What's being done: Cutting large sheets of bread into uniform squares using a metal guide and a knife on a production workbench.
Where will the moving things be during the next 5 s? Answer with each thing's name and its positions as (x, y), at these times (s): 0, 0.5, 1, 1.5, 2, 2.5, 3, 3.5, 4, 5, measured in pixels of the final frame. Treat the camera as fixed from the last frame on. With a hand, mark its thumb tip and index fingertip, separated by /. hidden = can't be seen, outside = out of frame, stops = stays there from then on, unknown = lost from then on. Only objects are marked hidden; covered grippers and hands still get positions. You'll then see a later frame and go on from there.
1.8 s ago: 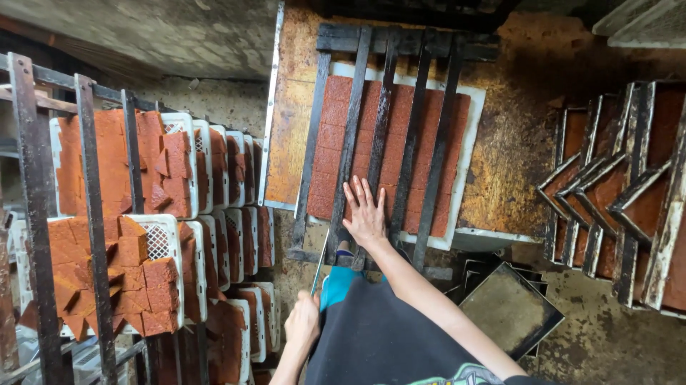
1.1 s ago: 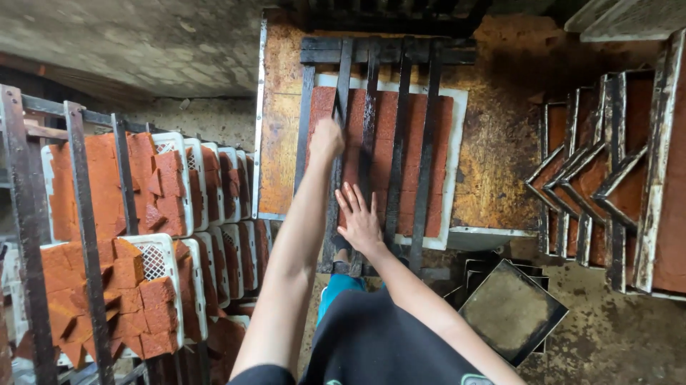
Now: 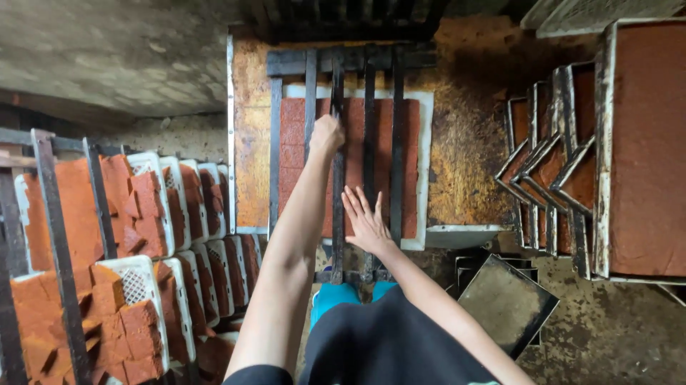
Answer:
long knife: (332, 109) (330, 160) (327, 230) (309, 273) (332, 103) (325, 292) (356, 111) (361, 148) (357, 210) (344, 266)
left hand: (339, 126)/(330, 126) (336, 178)/(325, 182) (331, 248)/(325, 256) (318, 294)/(312, 298) (337, 133)/(330, 131) (327, 314)/(321, 325) (361, 136)/(353, 136) (364, 162)/(348, 162) (361, 225)/(352, 229) (351, 292)/(344, 302)
right hand: (348, 235)/(342, 188) (345, 237)/(341, 193) (343, 234)/(336, 190) (341, 236)/(338, 190) (347, 236)/(342, 190) (343, 236)/(340, 191) (379, 241)/(377, 187) (374, 239)/(376, 191) (377, 235)/(373, 192) (370, 234)/(373, 188)

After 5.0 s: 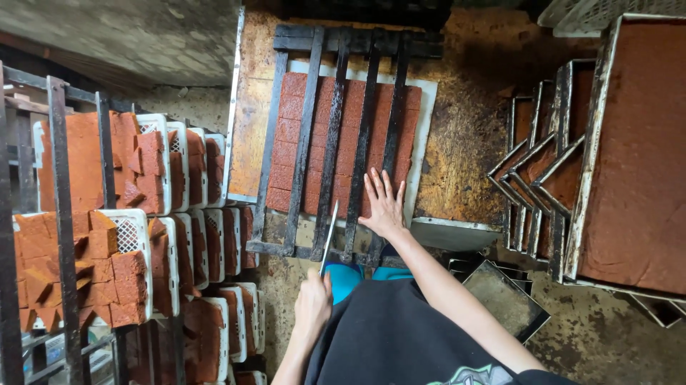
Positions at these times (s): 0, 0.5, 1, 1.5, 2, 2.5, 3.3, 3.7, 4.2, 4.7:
long knife: (327, 246) (368, 95) (359, 121) (345, 208) (337, 215) (392, 96) (383, 150) (376, 186) (366, 246) (354, 259)
left hand: (329, 272)/(322, 280) (366, 116)/(356, 110) (360, 143)/(344, 134) (345, 228)/(338, 231) (339, 245)/(334, 248) (394, 120)/(390, 122) (384, 170)/(371, 159) (377, 207)/(364, 196) (364, 274)/(353, 260) (351, 288)/(340, 293)
right hand: (358, 220)/(365, 174) (363, 222)/(367, 175) (362, 222)/(368, 176) (359, 222)/(363, 176) (373, 223)/(376, 175) (389, 230)/(393, 186) (387, 228)/(393, 188) (398, 224)/(392, 189) (385, 228)/(391, 186) (382, 225)/(391, 184)

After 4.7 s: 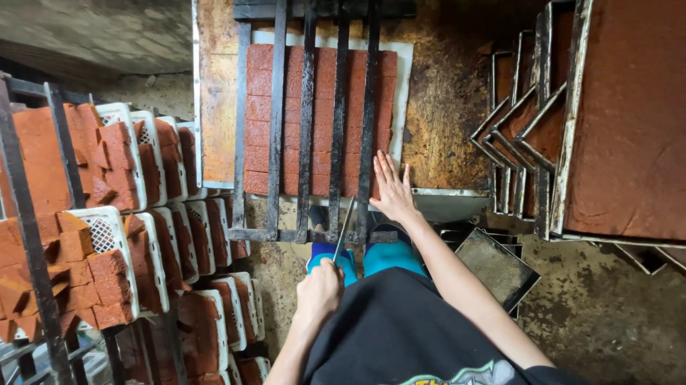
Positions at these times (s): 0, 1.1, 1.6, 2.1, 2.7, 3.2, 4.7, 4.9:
long knife: (341, 237) (352, 211) (332, 238) (156, 217) (119, 121) (220, 132) (380, 177) (382, 183)
black slatted metal cutting guide: (307, 118) (307, 118) (307, 118) (307, 124) (293, 33) outside stops
left hand: (340, 266)/(329, 272) (353, 241)/(347, 234) (329, 267)/(323, 279) (183, 248)/(193, 261) (146, 163)/(149, 171) (222, 163)/(219, 166) (362, 190)/(354, 186) (363, 192)/(362, 177)
right hand: (368, 201)/(374, 157) (371, 204)/(374, 160) (364, 210)/(373, 165) (331, 228)/(292, 237) unknown

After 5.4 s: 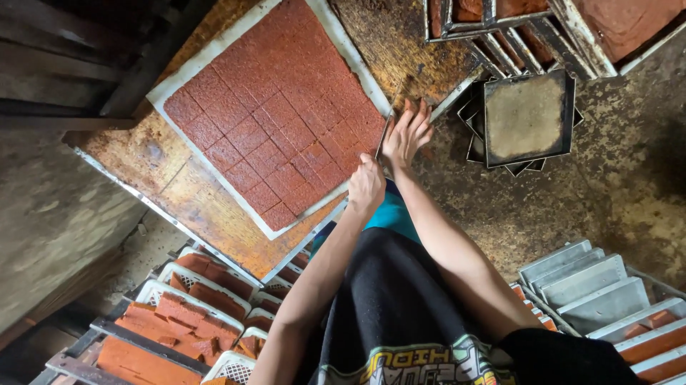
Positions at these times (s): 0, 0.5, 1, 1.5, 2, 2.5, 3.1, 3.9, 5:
long knife: (381, 144) (378, 147) (373, 156) (366, 181) (368, 176) (364, 179) (356, 137) (367, 112) (356, 149)
left hand: (375, 165)/(362, 153) (370, 171)/(359, 161) (368, 181)/(361, 181) (359, 211)/(351, 217) (359, 209)/(350, 212) (353, 218)/(348, 222) (356, 165)/(348, 172) (367, 128)/(347, 123) (350, 172)/(340, 170)
right hand: (390, 115)/(411, 100) (389, 115)/(407, 100) (388, 115)/(404, 98) (389, 115)/(405, 98) (390, 114)/(404, 97) (388, 115)/(401, 98) (389, 117)/(399, 102) (368, 126)/(370, 101) (365, 130)/(367, 101)

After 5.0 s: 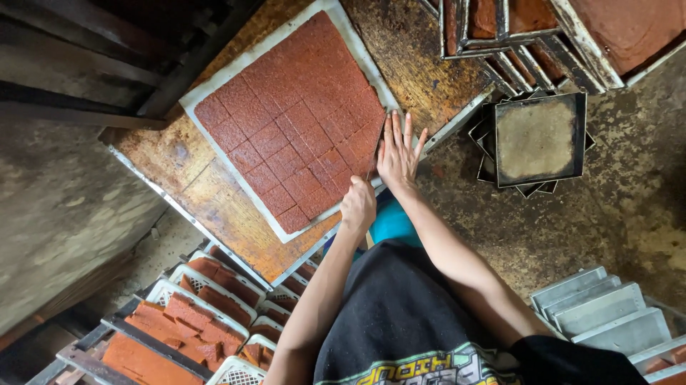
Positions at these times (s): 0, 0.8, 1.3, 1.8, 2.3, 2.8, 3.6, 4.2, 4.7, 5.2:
long knife: (373, 160) (366, 176) (362, 191) (364, 184) (359, 200) (358, 194) (375, 159) (344, 228) (361, 120) (372, 94)
left hand: (366, 183)/(356, 180) (361, 201)/(354, 205) (358, 216)/(350, 220) (359, 208)/(354, 211) (355, 226)/(346, 232) (356, 226)/(345, 233) (367, 181)/(359, 185) (337, 261)/(333, 265) (361, 139)/(351, 142) (361, 114)/(351, 105)
right hand: (383, 141)/(386, 115) (378, 141)/(382, 115) (378, 144)/(384, 119) (378, 143)/(383, 117) (377, 144)/(382, 119) (377, 144)/(384, 119) (378, 145)/(386, 121) (374, 144)/(382, 120) (370, 116)/(378, 90) (369, 115)/(368, 87)

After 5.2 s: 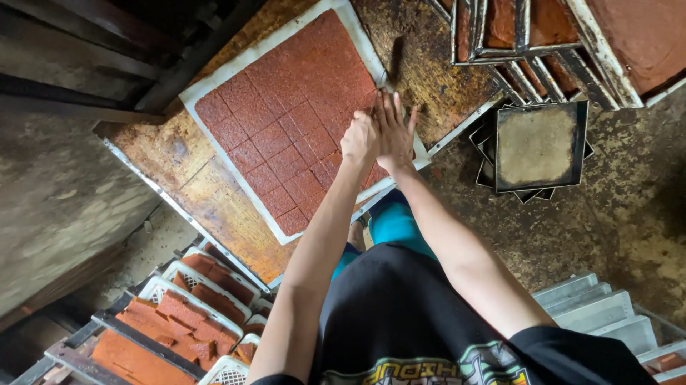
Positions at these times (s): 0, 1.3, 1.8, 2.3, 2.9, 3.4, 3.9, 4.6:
long knife: (377, 101) (362, 153) (357, 168) (353, 176) (347, 186) (343, 195) (334, 221) (340, 184)
left hand: (366, 120)/(355, 111) (351, 179)/(340, 172) (347, 188)/(334, 185) (341, 206)/(330, 197) (335, 213)/(328, 208) (336, 221)/(329, 225) (334, 247)/(323, 249) (335, 215)/(327, 219)
right hand: (375, 123)/(375, 94) (369, 134)/(372, 107) (366, 135)/(369, 107) (358, 161)/(362, 134) (353, 173)/(358, 148) (346, 184)/(351, 159) (346, 184)/(353, 159) (353, 161)/(364, 136)

